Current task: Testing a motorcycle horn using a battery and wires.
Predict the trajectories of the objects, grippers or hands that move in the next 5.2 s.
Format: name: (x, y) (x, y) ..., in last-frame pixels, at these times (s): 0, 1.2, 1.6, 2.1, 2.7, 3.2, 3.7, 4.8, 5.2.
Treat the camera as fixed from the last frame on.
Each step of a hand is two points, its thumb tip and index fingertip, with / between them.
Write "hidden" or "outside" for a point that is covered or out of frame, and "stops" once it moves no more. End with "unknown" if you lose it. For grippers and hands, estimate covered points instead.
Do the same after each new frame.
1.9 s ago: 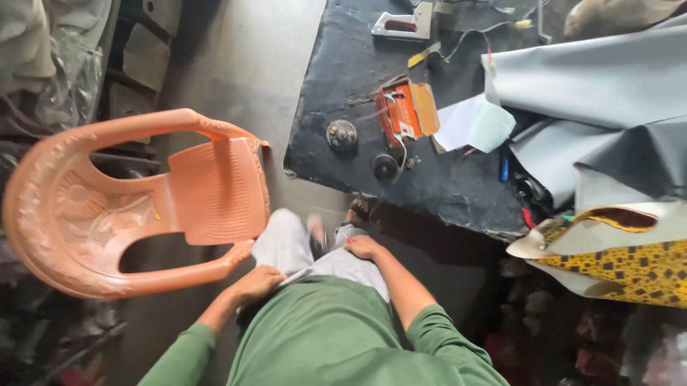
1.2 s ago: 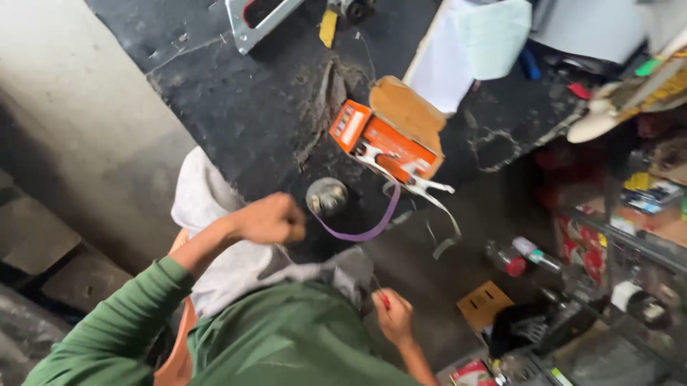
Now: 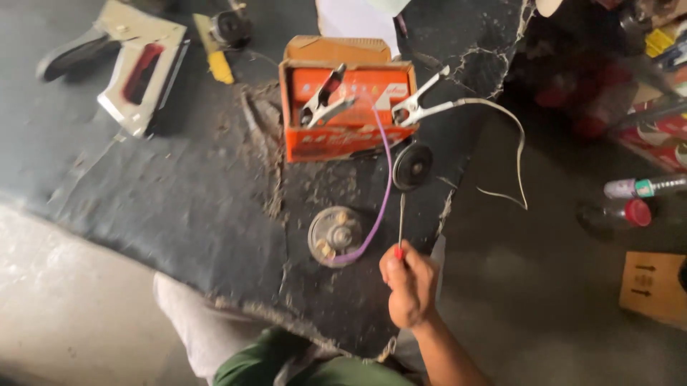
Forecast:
red-handled screwdriver: (399, 247) (444, 278) (487, 237) (422, 274) (408, 385) (398, 324) (416, 260) (413, 242) (413, 240)
white wire: (522, 139) (522, 139) (522, 139) (549, 186) (537, 220) (451, 200) (483, 227) (480, 211) (474, 207)
left hand: (310, 309)/(312, 299) (301, 375)/(306, 354) (250, 278)/(247, 258) (270, 286)/(266, 271) (302, 349)/(294, 335) (262, 281)/(271, 281) (285, 285)/(283, 278) stops
right hand: (395, 256)/(390, 272) (460, 285)/(459, 280) (466, 219)/(474, 206) (406, 277)/(393, 270) (383, 378)/(382, 367) (467, 333)/(394, 308) (402, 261)/(406, 246) (398, 239)/(404, 227) (402, 240)/(407, 230)

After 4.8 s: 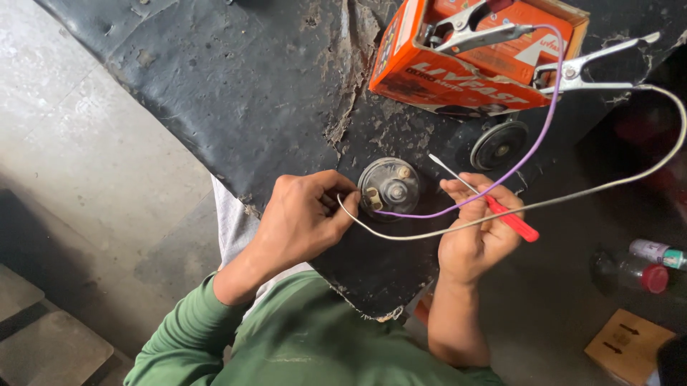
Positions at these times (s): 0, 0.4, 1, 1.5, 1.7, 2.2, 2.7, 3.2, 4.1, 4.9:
red-handled screwdriver: (491, 202) (491, 200) (479, 190) (466, 178) (463, 177) (452, 172) (433, 161) (444, 168) (428, 158) (340, 143)
white wire: (558, 199) (541, 194) (545, 187) (452, 173) (379, 150) (289, 124) (281, 101) (285, 88) (344, 147) (361, 136)
left hand: (354, 196)/(353, 192) (349, 197)/(349, 192) (349, 197)/(344, 192) (346, 201)/(339, 196) (343, 202)/(338, 199) (341, 205)/(333, 197) (340, 202)/(333, 191) (340, 201)/(332, 190) (342, 189)/(336, 186) (339, 193)/(342, 188)
right hand: (476, 195)/(485, 185) (481, 197)/(486, 189) (462, 188)/(519, 170) (448, 175)/(541, 152) (446, 176)/(534, 151) (440, 176)/(511, 139) (424, 176)/(456, 153) (420, 164)/(452, 158) (399, 154)/(475, 110) (361, 176)/(345, 158)

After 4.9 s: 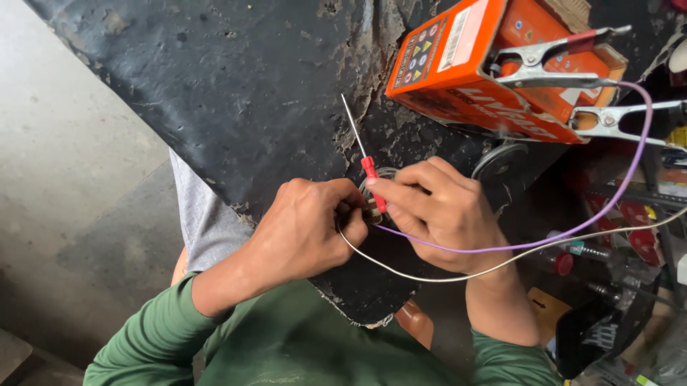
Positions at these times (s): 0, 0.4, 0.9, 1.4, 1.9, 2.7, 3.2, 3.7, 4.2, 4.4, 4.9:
red-handled screwdriver: (367, 163) (398, 142) (488, 207) (434, 180) (440, 185) (413, 199) (414, 195) (425, 202) (402, 230) (428, 230) (429, 208)
round grey horn with terminals: (381, 191) (381, 191) (378, 197) (388, 181) (390, 186) (419, 238) (425, 228) (413, 205) (400, 210) (373, 184) (333, 179)
white wire: (526, 253) (519, 258) (510, 290) (510, 266) (497, 266) (522, 296) (518, 254) (518, 253) (522, 272) (504, 254) (529, 346)
purple wire: (596, 218) (596, 218) (598, 249) (576, 215) (531, 220) (579, 270) (586, 231) (587, 230) (578, 230) (569, 225) (494, 154)
left hand: (358, 215)/(358, 208) (357, 214)/(357, 207) (358, 221)/(352, 210) (366, 189)/(351, 191) (346, 207)/(345, 186) (382, 213)/(384, 201) (376, 190)/(377, 182) (389, 247)/(391, 185) (374, 239)/(383, 163) (353, 216)/(348, 140) (321, 222)/(291, 104)
right hand: (386, 200)/(373, 182) (390, 167)/(391, 157) (487, 214)/(498, 196) (374, 239)/(416, 180) (386, 230)/(424, 188) (429, 255)/(407, 209) (433, 232)/(412, 204) (397, 237)/(417, 207) (378, 256)/(394, 232) (422, 241)/(431, 231) (430, 212)/(439, 203)

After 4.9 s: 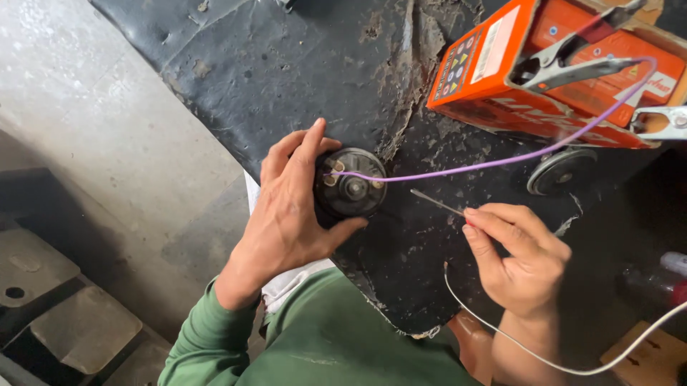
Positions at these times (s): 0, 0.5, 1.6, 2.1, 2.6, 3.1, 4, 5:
red-handled screwdriver: (465, 216) (466, 217) (459, 207) (449, 207) (443, 196) (453, 193) (412, 183) (444, 212)
round grey horn with terminals: (351, 183) (358, 171) (372, 165) (377, 164) (380, 163) (376, 166) (359, 175) (369, 171)
purple wire: (526, 158) (538, 205) (524, 245) (524, 259) (527, 263) (553, 210) (524, 212) (520, 225)
left hand: (355, 226)/(320, 120) (368, 204)/(335, 131) (373, 208)/(366, 143) (375, 205)/(365, 146) (378, 206)/(366, 145) (375, 206)/(362, 145) (377, 206)/(352, 148) (373, 211)/(358, 151)
right hand: (467, 220)/(474, 210) (460, 217)/(474, 208) (455, 207)/(468, 199) (444, 229)/(453, 194) (462, 228)/(451, 194) (473, 216)/(446, 184) (391, 178)/(391, 166) (457, 224)/(457, 201)

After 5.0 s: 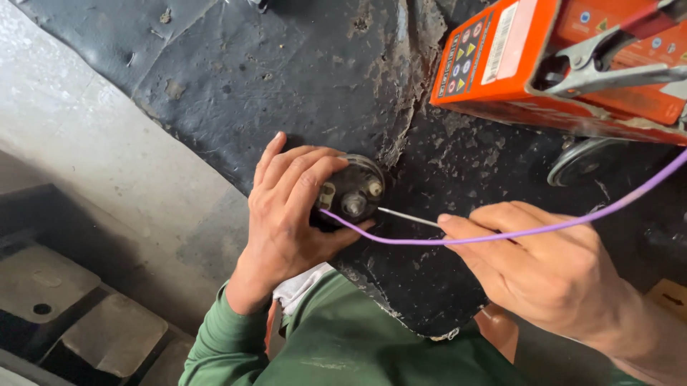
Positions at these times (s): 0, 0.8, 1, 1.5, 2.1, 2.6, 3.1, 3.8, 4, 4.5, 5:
red-handled screwdriver: (440, 225) (440, 210) (448, 211) (409, 192) (435, 201) (387, 192) (399, 194) (418, 197) (418, 179) (580, 353) (631, 381)
round grey horn with terminals: (352, 191) (351, 198) (350, 197) (350, 194) (349, 201) (350, 202) (353, 205) (348, 202) (348, 201) (378, 221) (410, 224)
white wire: (605, 335) (605, 335) (605, 335) (605, 335) (605, 335) (605, 335) (605, 335) (605, 335) (605, 335) (670, 300) outside
purple wire: (526, 233) (505, 283) (510, 302) (504, 312) (501, 312) (516, 291) (500, 317) (509, 292) (532, 267) (536, 204) (532, 146)
left hand: (364, 218)/(340, 160) (372, 221)/(348, 168) (370, 219)/(347, 166) (372, 218)/(346, 160) (370, 224)/(343, 169) (374, 218)/(342, 169) (373, 225)/(348, 173) (369, 223)/(339, 167) (373, 218)/(341, 167) (362, 256)/(389, 179) (383, 245)/(401, 213)
right hand: (455, 237)/(453, 213) (471, 229)/(418, 193) (464, 224)/(415, 191) (452, 226)/(420, 189) (445, 217)/(400, 188) (439, 232)/(398, 188) (464, 234)/(401, 191) (437, 207)/(388, 178) (446, 210)/(430, 167) outside/(564, 354) (595, 376)/(576, 362)

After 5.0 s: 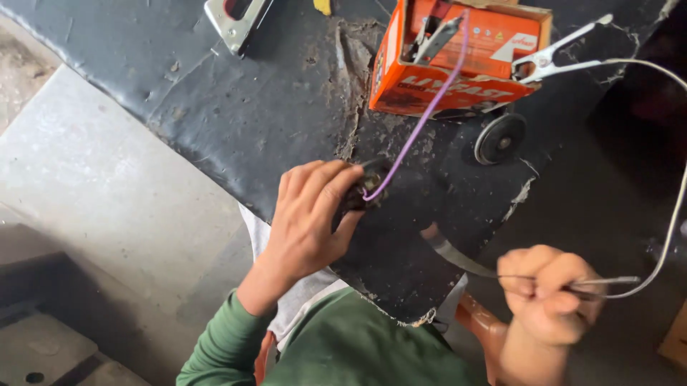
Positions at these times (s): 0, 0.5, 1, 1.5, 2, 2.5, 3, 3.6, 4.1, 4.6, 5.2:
red-handled screwdriver: (580, 284) (496, 239) (492, 237) (486, 236) (478, 233) (471, 227) stops
white wire: (676, 220) (634, 171) (637, 166) (629, 165) (625, 164) (621, 161) stops
left hand: (357, 213)/(356, 169) (367, 205)/(352, 183) (365, 206)/(355, 182) (362, 204)/(351, 181) (361, 204)/(352, 181) (359, 203)/(352, 183) (358, 202)/(349, 179) stops
right hand: (550, 287)/(538, 286) (454, 227)/(460, 223) (447, 229)/(451, 224) (440, 226)/(443, 222) (436, 224)/(440, 221) (433, 220)/(436, 218) stops

